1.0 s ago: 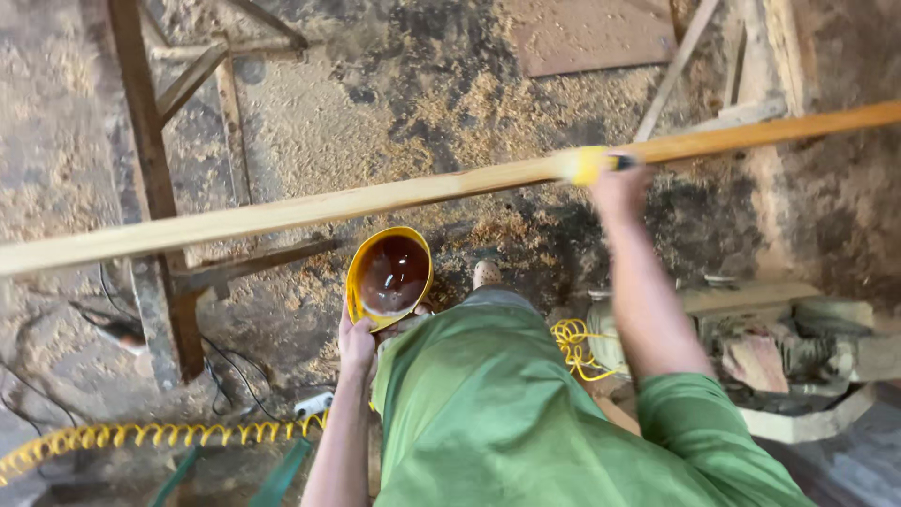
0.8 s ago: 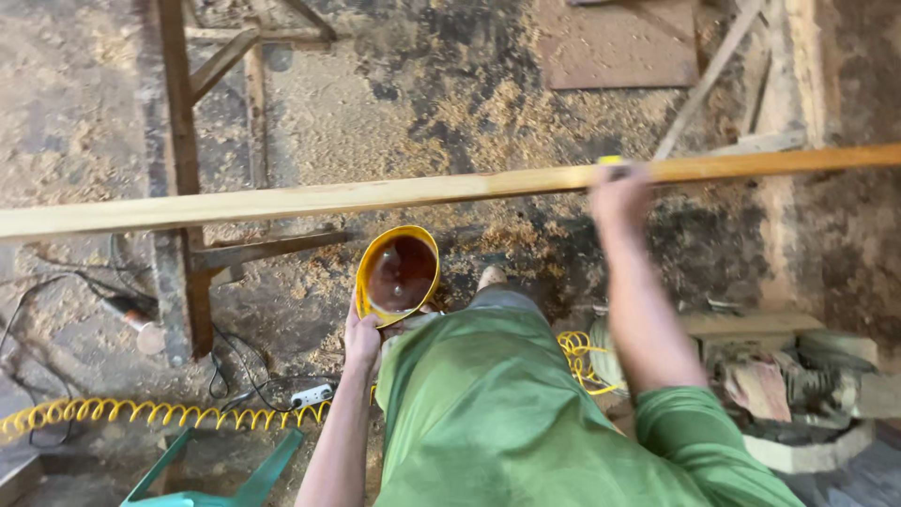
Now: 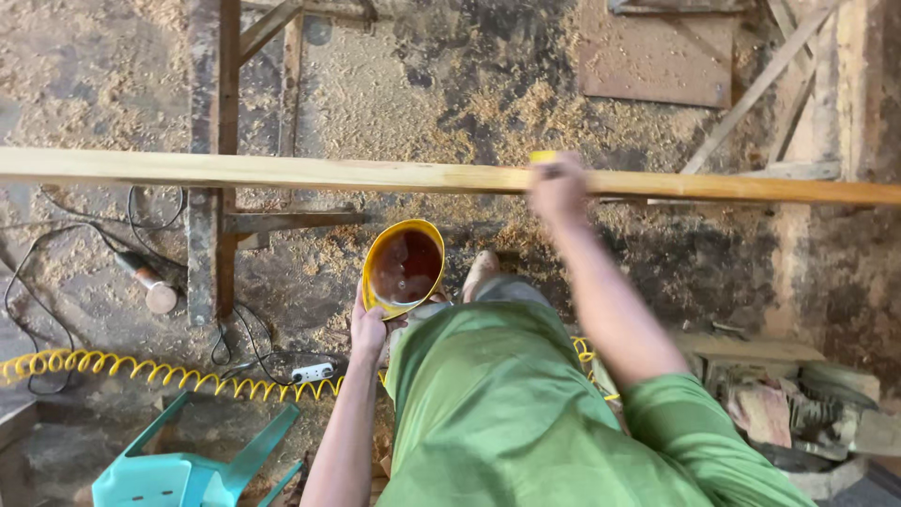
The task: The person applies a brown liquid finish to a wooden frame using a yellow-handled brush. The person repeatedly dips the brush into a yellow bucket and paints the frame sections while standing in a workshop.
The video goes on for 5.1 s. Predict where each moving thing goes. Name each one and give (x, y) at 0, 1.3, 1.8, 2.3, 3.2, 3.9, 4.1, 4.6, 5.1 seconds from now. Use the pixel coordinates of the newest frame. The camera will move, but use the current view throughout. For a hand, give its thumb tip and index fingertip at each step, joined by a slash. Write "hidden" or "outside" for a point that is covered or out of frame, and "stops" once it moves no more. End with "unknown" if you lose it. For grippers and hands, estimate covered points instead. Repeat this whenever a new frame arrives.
yellow bucket: (403, 268) (419, 275) (319, 285) (182, 273) (174, 274) (179, 273) (185, 276) (163, 282) (113, 271)
yellow-handled paintbrush: (545, 162) (691, 188) (473, 161) (431, 171) (119, 255) (247, 187) (322, 159) (91, 149) (320, 160)
left hand: (382, 311)/(370, 275) (409, 323)/(399, 297) (317, 338)/(298, 308) (180, 321)/(159, 294) (175, 313)/(147, 282) (177, 318)/(158, 288) (182, 322)/(168, 295) (141, 333)/(128, 307) (91, 325)/(73, 292)
right hand: (540, 169)/(540, 174) (689, 187)/(687, 190) (473, 162)/(475, 174) (444, 164)/(462, 148) (105, 259)/(131, 259) (254, 164)/(260, 169) (330, 144)/(337, 145) (85, 142)/(98, 152) (321, 141)/(329, 148)

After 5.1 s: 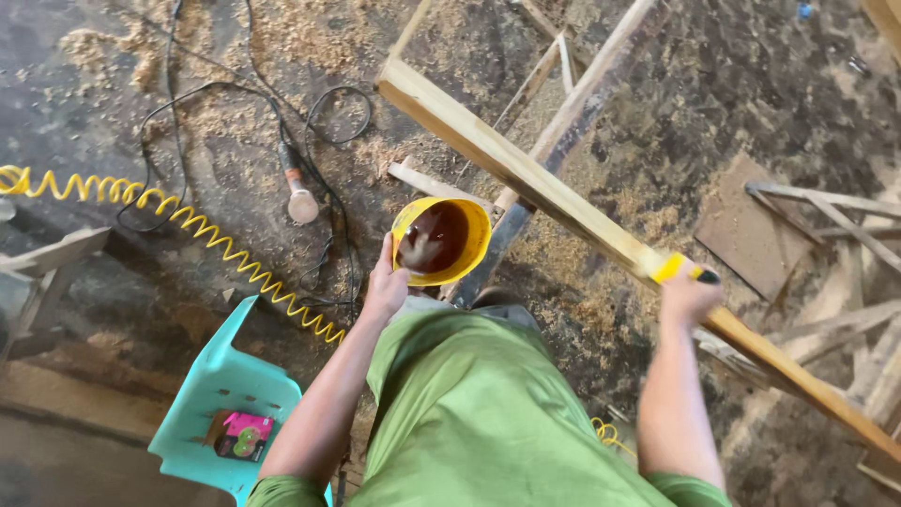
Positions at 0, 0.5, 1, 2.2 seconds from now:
yellow bucket: (441, 241) (490, 252) (487, 242) (390, 181)
yellow-handled paintbrush: (673, 268) (538, 249) (546, 240) (469, 98)
left hand: (402, 276)/(387, 234) (452, 272)/(447, 230) (450, 265)/(431, 221) (367, 227)/(342, 195)
right hand: (691, 260)/(691, 267) (543, 244)/(544, 240) (556, 228)/(557, 232) (488, 86)/(481, 92)

